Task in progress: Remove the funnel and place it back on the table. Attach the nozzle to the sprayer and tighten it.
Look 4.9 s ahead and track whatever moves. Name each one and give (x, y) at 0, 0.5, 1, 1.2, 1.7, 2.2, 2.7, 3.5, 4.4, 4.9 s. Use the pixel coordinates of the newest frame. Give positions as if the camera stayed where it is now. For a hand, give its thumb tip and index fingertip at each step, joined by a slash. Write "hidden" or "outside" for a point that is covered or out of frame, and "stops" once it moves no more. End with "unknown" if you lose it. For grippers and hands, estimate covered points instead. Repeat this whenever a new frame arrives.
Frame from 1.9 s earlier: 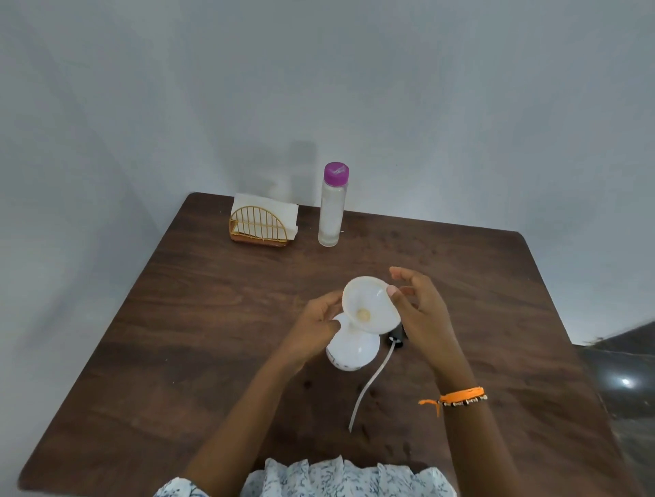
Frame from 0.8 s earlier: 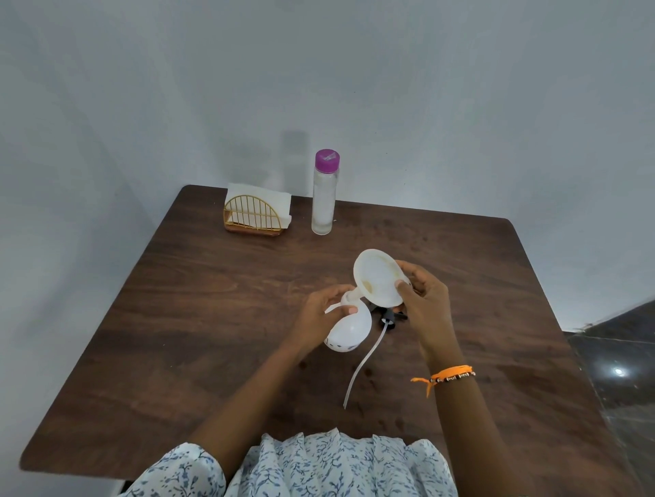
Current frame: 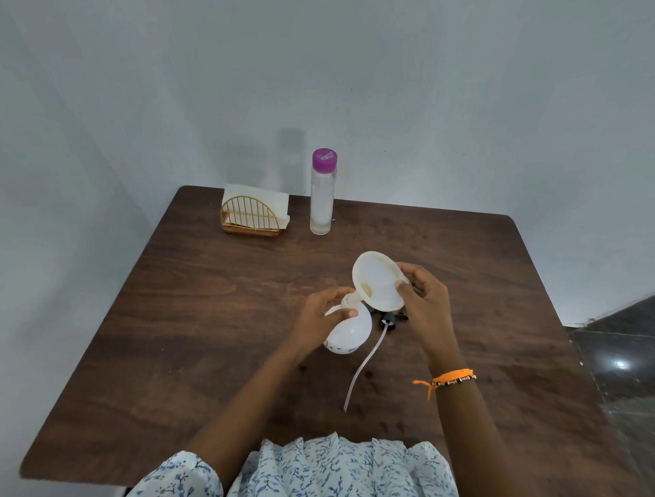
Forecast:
white plastic funnel: (379, 282) (374, 233) (357, 224) (354, 222) (363, 222) stops
black trigger nozzle with tube: (388, 319) (388, 319) (388, 319) (388, 319) (388, 319) (385, 310) (395, 285) (407, 186) (371, 236) (352, 277)
left hand: (359, 312)/(360, 291) (336, 262)/(339, 252) (343, 260)/(347, 250) (340, 264)/(344, 256) (340, 267)/(344, 258) (327, 306)/(349, 290) (357, 312)/(358, 293) (354, 312)/(358, 295) (358, 312)/(359, 294) (356, 309)/(354, 293)
right hand: (400, 281)/(392, 265) (394, 240)/(390, 224) (376, 230)/(370, 220) (372, 227)/(367, 217) (382, 250)/(388, 241) (382, 310)/(399, 315) (396, 293)/(397, 298) (410, 219)/(408, 208) (370, 262)/(371, 243) (349, 300)/(349, 290)

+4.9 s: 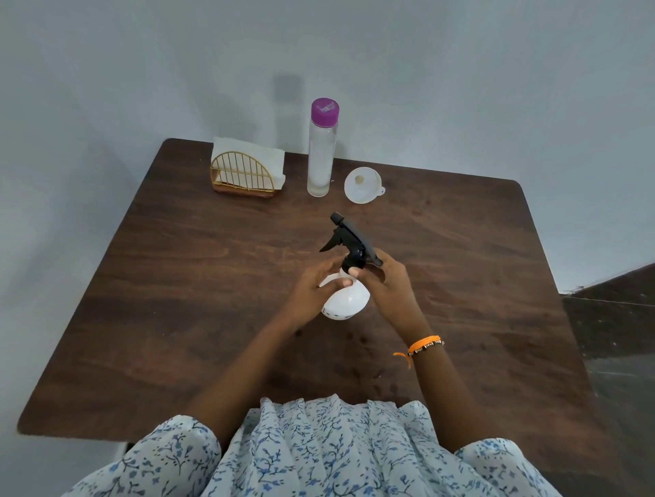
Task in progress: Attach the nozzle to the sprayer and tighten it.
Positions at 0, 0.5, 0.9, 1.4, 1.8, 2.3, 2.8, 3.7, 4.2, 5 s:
black trigger nozzle with tube: (351, 243) (349, 253) (354, 249) (352, 251) (351, 249) (358, 253) (360, 255) (357, 253) (357, 255) (364, 250)
left hand: (355, 277)/(352, 260) (349, 284)/(352, 269) (347, 285)/(350, 269) (344, 287)/(347, 269) (344, 288)/(346, 267) (341, 287)/(349, 263) (340, 288)/(346, 265) (343, 286)/(349, 267) (336, 290)/(345, 268) (356, 298)/(353, 265)
right hand: (348, 267)/(349, 257) (349, 275)/(347, 266) (343, 273)/(360, 269) (343, 277)/(345, 262) (342, 271)/(344, 262) (324, 260)/(350, 259) (323, 261)/(344, 256) (325, 274)/(349, 256) (327, 273)/(356, 264) (349, 273)/(349, 259)

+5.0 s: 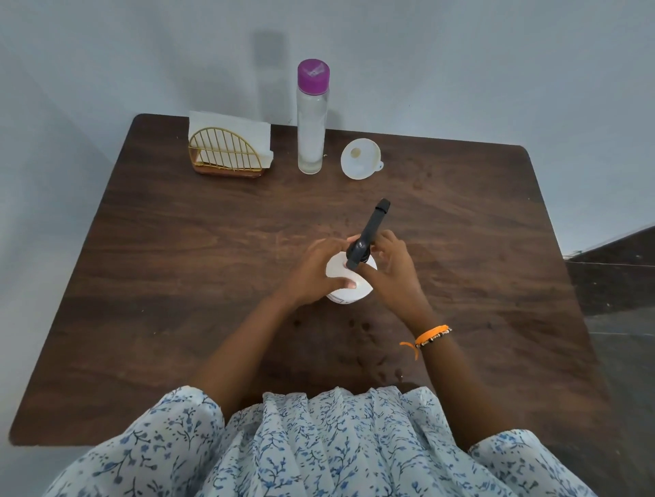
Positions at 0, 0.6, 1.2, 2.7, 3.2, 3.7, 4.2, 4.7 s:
white spray bottle: (350, 278) (350, 277) (350, 267) (372, 313) (425, 313) (440, 241) (416, 151) (406, 155)
black trigger nozzle with tube: (365, 238) (363, 239) (373, 221) (389, 238) (452, 239) (480, 161) (444, 98) (425, 103)
left hand: (357, 286)/(352, 250) (360, 296)/(355, 248) (369, 288)/(334, 232) (334, 284)/(317, 260) (390, 273)/(375, 249) (399, 238)/(388, 220) (393, 184)/(382, 173) (395, 176)/(385, 167)
right hand: (349, 262)/(348, 246) (348, 264)/(347, 248) (357, 244)/(355, 228) (370, 234)/(371, 245) (433, 229)/(432, 243) (456, 162)/(458, 151) (420, 104)/(428, 103) (406, 114)/(410, 106)

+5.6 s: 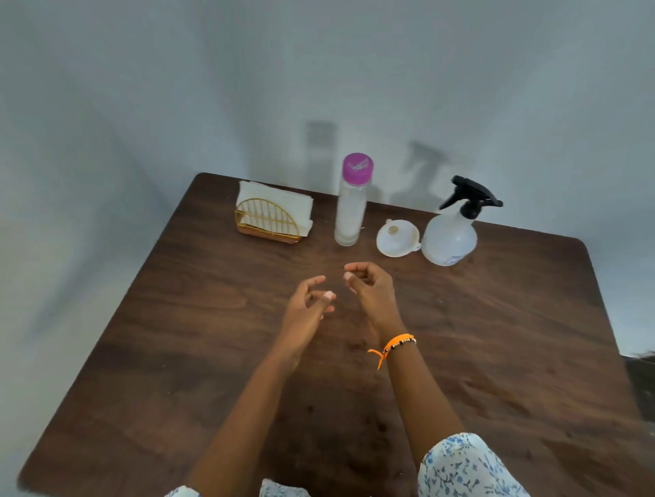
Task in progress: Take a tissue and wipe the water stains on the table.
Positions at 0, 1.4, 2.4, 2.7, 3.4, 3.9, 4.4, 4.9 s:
white paper tissue: hidden hidden (267, 196) (273, 192) (267, 199) (268, 197) (285, 178) (275, 262)
left hand: (333, 294)/(330, 277) (237, 194)/(243, 182) (243, 190)/(244, 181) (244, 187)/(245, 178) (238, 182)/(247, 182) (246, 186)/(247, 180) (244, 186)/(242, 170) (241, 222)/(243, 213)
right hand: (347, 276)/(344, 269) (283, 189)/(282, 190) (292, 190)/(289, 187) (290, 184)/(290, 179) (283, 198)/(282, 199) (284, 199)/(282, 197) (316, 172)/(312, 157) (302, 278)/(282, 257)

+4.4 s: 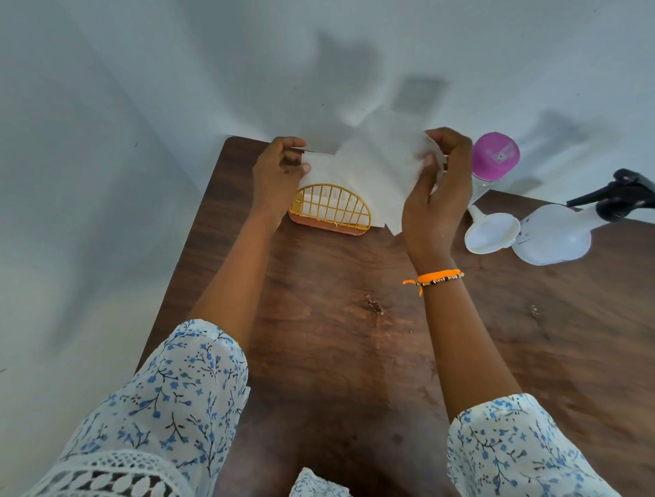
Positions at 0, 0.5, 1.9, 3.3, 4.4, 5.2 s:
white paper tissue: (387, 167) (373, 284) (349, 324) (358, 345) (581, 331) (528, 315)
left hand: (306, 165)/(303, 143) (319, 224)/(317, 210) (337, 345)/(345, 337) (350, 378)/(360, 374) (515, 372)/(534, 373) (488, 354)/(506, 355)
right hand: (435, 161)/(431, 139) (405, 303)/(392, 283) (339, 354)/(329, 325) (382, 374)/(354, 353) (584, 355)/(590, 317) (552, 350)/(516, 319)

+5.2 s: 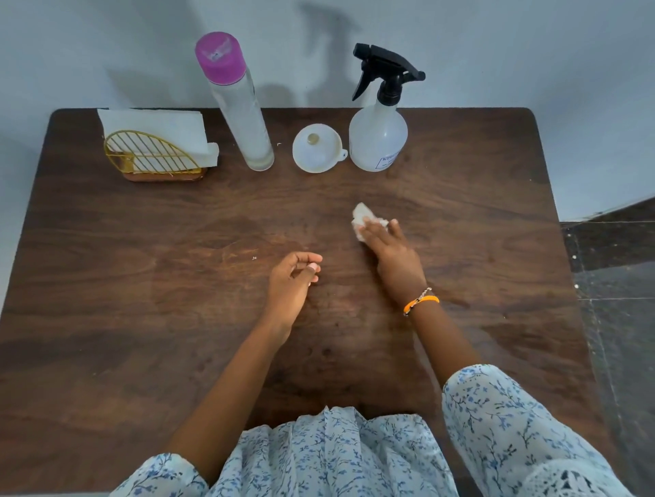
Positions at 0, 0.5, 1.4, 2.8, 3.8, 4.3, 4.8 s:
white paper tissue: (366, 221) (320, 230) (287, 226) (349, 267) (353, 240) (324, 251) (384, 270)
left hand: (312, 263)/(321, 259) (255, 276)/(259, 267) (235, 309)/(239, 303) (297, 306)/(307, 300) (313, 280)/(324, 275) (302, 282)/(313, 276) (304, 305)/(314, 301)
right hand: (386, 248)/(361, 228) (325, 265)/(308, 236) (309, 252)/(284, 225) (357, 270)/(347, 258) (364, 244)/(354, 235) (337, 264)/(326, 256) (392, 279)/(376, 270)

